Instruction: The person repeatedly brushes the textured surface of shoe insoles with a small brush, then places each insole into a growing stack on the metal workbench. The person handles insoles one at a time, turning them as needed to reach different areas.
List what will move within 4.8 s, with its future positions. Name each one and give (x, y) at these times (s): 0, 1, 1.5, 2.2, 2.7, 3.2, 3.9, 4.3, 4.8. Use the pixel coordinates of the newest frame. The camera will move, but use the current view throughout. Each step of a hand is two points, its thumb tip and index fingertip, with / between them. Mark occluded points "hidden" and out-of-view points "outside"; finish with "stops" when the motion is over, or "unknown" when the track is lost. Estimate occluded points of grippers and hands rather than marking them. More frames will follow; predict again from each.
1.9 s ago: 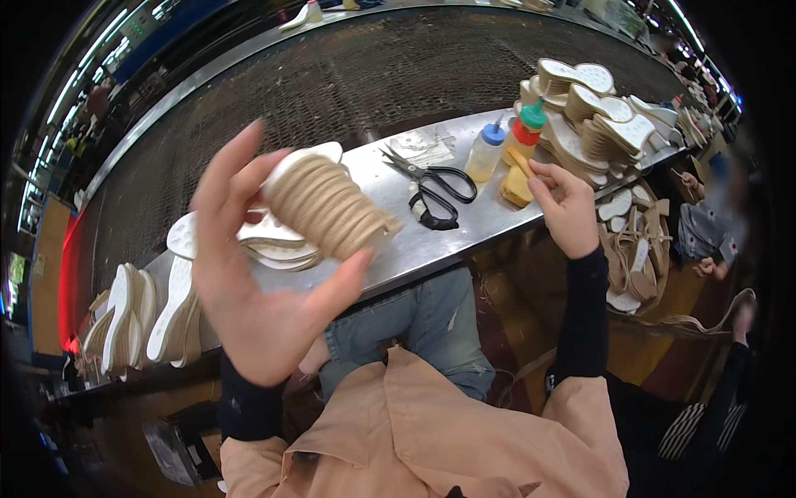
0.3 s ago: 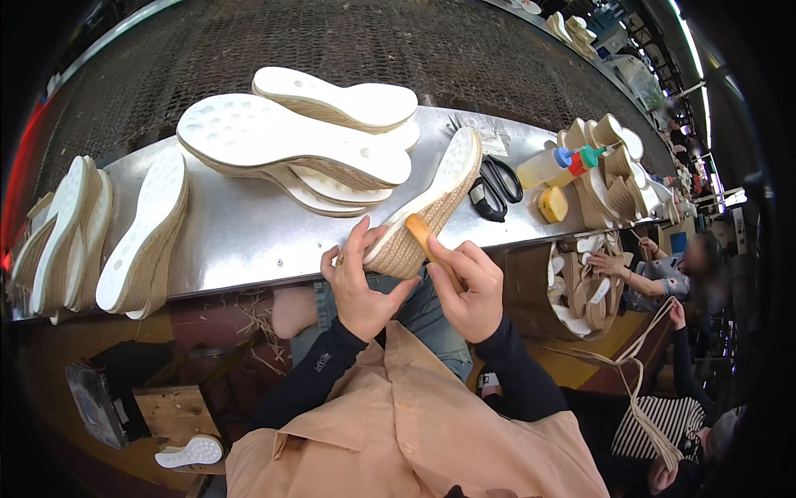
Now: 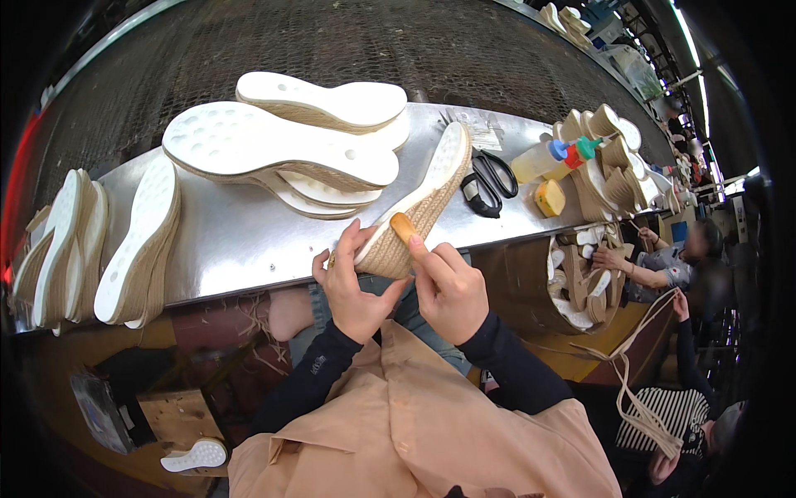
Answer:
small wooden brush: (408, 235) (425, 227) (436, 221) (469, 199) (464, 193) (504, 202) (425, 111) (421, 109) (422, 120)
jute wedge sole: (418, 207) (416, 207) (413, 207) (412, 205) (411, 202) (401, 246) (294, 107) (298, 100) (295, 98)
left hand: (407, 280)/(357, 219) (406, 284)/(360, 224) (404, 282)/(357, 222) (403, 280)/(356, 221) (397, 276)/(361, 220) (317, 316)/(351, 275) (162, 294)/(97, 259) (168, 308)/(98, 280) (165, 298)/(98, 278)
right hand: (423, 267)/(414, 238) (437, 257)/(431, 231) (449, 246)/(443, 221) (473, 224)/(471, 198) (475, 216)/(475, 192) (497, 186)/(485, 190) (393, 109)/(405, 114) (395, 105)/(401, 116) (401, 108)/(402, 123)

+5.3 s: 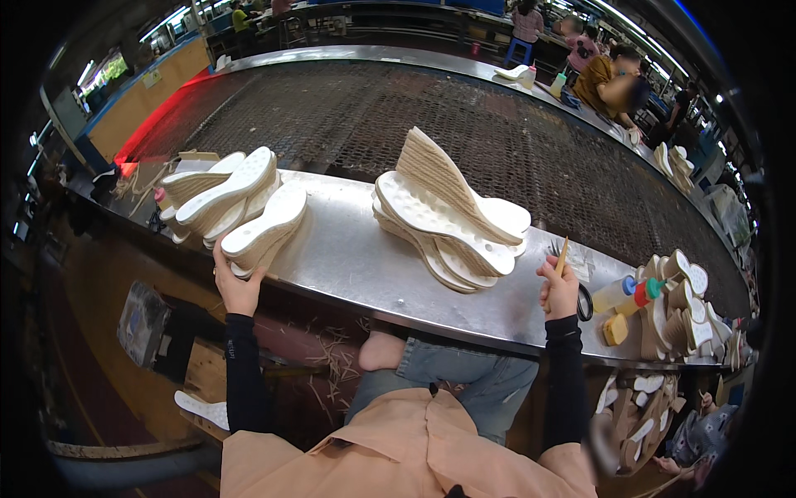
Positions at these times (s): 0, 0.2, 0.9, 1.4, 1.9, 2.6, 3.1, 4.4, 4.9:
small wooden brush: (558, 268) (553, 269) (525, 237) (496, 255) (424, 241) (476, 274) (529, 318) (377, 293) (633, 321)
jute wedge sole: (456, 190) (456, 190) (440, 197) (396, 197) (387, 205) (354, 184) stops
jute wedge sole: (265, 224) (265, 222) (265, 222) (265, 222) (265, 222) (266, 222) (254, 217) (225, 235) (440, 273)
stack of wedge soles: (442, 239) (442, 239) (423, 236) (396, 235) (360, 223) (351, 229) stops
left hand: (264, 269)/(225, 233) (266, 265)/(211, 229) (441, 255)/(396, 221) (368, 248)/(338, 217) (352, 249)/(332, 212) (251, 255)/(230, 227) (241, 252)/(216, 223) (212, 255)/(184, 239) (405, 300)/(378, 265)
right hand: (546, 260)/(547, 258) (545, 257)/(544, 252) (508, 243)/(510, 228) (477, 261)/(473, 243) (408, 250)/(407, 228) (462, 272)/(458, 255) (521, 309)/(514, 293) (362, 307)/(348, 292) (629, 335)/(634, 323)

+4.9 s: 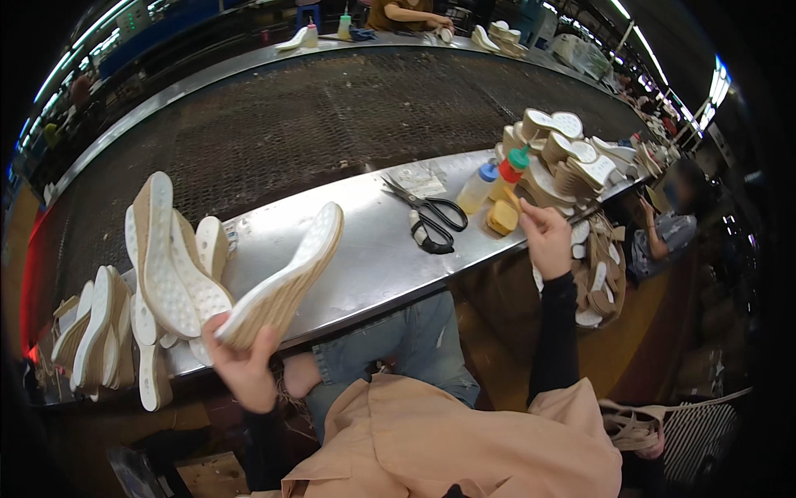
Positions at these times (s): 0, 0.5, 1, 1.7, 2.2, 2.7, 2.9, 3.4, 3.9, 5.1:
small wooden brush: (515, 202) (525, 202) (319, 320) (317, 317) (320, 292) (323, 283) (324, 280) (330, 263) (334, 247) (500, 209)
jute wedge sole: (284, 284) (312, 268) (320, 262) (320, 260) (321, 262) (321, 262) (319, 263) (319, 264) (318, 265) (334, 271)
left hand: (264, 332)/(225, 317) (327, 316)/(277, 299) (342, 316)/(295, 290) (342, 315)/(298, 290) (342, 315)/(296, 288) (341, 318)/(295, 289) (340, 320)/(295, 290) (340, 318)/(295, 290) (340, 317)/(296, 291) (309, 316)/(322, 267)
right hand: (518, 217)/(517, 204) (530, 212)/(528, 203) (349, 337)/(323, 321) (345, 335)/(315, 318) (346, 310)/(325, 291) (348, 300)/(326, 281) (349, 300)/(327, 283) (352, 286)/(336, 267) (357, 265)/(339, 250) (494, 230)/(495, 212)

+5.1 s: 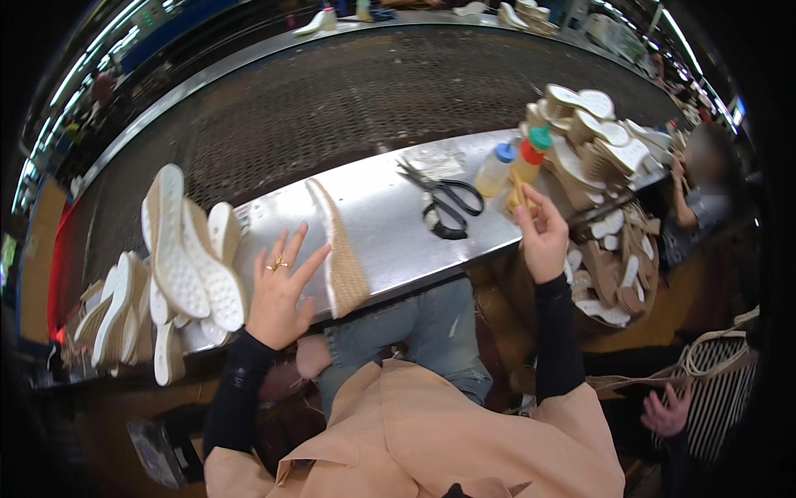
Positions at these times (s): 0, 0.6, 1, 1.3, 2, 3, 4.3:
small wooden brush: (520, 193) (524, 185) (447, 199) (407, 207) (399, 244) (390, 238) (365, 263)
jute wedge sole: (340, 255) (294, 203) (320, 247) (345, 260) (346, 271) stops
left hand: (314, 300)/(326, 251) (255, 203)/(263, 166) (305, 189)/(348, 193) (333, 221)/(335, 202) (307, 315)/(303, 292) (312, 317)/(313, 297) (320, 314)/(321, 297)
right hand: (512, 216)/(515, 196) (526, 201)/(527, 190) (421, 228)/(430, 191) (374, 240)/(393, 205) (406, 263)/(407, 241) (405, 259)/(399, 234) (387, 291)/(372, 258)

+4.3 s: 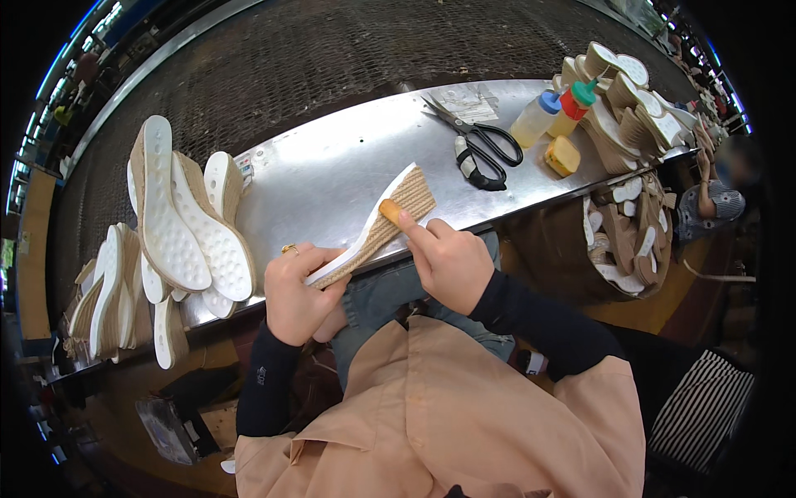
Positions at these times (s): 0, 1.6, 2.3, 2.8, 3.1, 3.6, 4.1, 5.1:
small wooden brush: (394, 214) (405, 246) (470, 243) (445, 270) (442, 242) (334, 173) (368, 228) (418, 289)
jute wedge sole: (377, 228) (364, 227) (120, 306) (137, 204) (205, 201) (220, 214) (222, 235) (222, 235)
bundle of jute cord: hidden (370, 207) (370, 207) (370, 207) (370, 207) (398, 188) (381, 256) (404, 300)
left hand: (343, 275)/(343, 256) (335, 272)/(331, 251) (140, 375)/(122, 346) (163, 302)/(142, 263) (214, 283)/(211, 239) (243, 281)/(233, 249) (309, 255)/(313, 218) (216, 347)/(201, 347)
right hand: (419, 247)/(402, 209) (418, 270)/(404, 239) (470, 272)/(468, 228) (445, 294)/(440, 252) (442, 271)/(438, 241) (356, 206)/(357, 174) (389, 273)/(383, 252) (422, 297)/(410, 275)

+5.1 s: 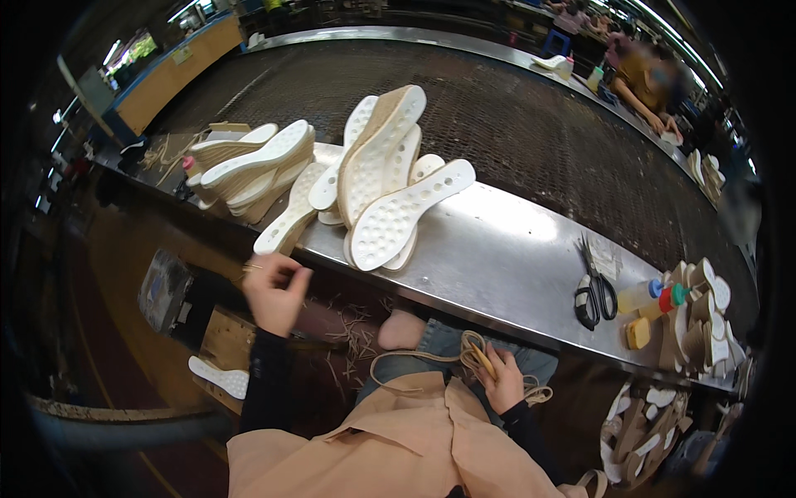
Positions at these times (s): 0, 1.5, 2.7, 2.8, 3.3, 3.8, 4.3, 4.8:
small wooden brush: (484, 361) (534, 318) (500, 286) (498, 286) (511, 280) (504, 281) (521, 275) (536, 268)
jute wedge sole: (287, 218) (511, 265) stops
bundle of jute cord: (470, 361) (490, 371) stops
left hand: (312, 278)/(302, 268) (490, 319)/(464, 256) (490, 316)/(469, 266) (490, 315)/(467, 264) (490, 313)/(468, 262) (489, 314)/(468, 262) (488, 316)/(476, 273) (486, 314)/(476, 272)
right hand: (481, 369)/(487, 347) (545, 341)/(549, 318) (506, 318)/(507, 291) (506, 320)/(505, 294) (513, 313)/(515, 286) (509, 314)/(511, 288) (522, 307)/(526, 282) (536, 299)/(542, 276)

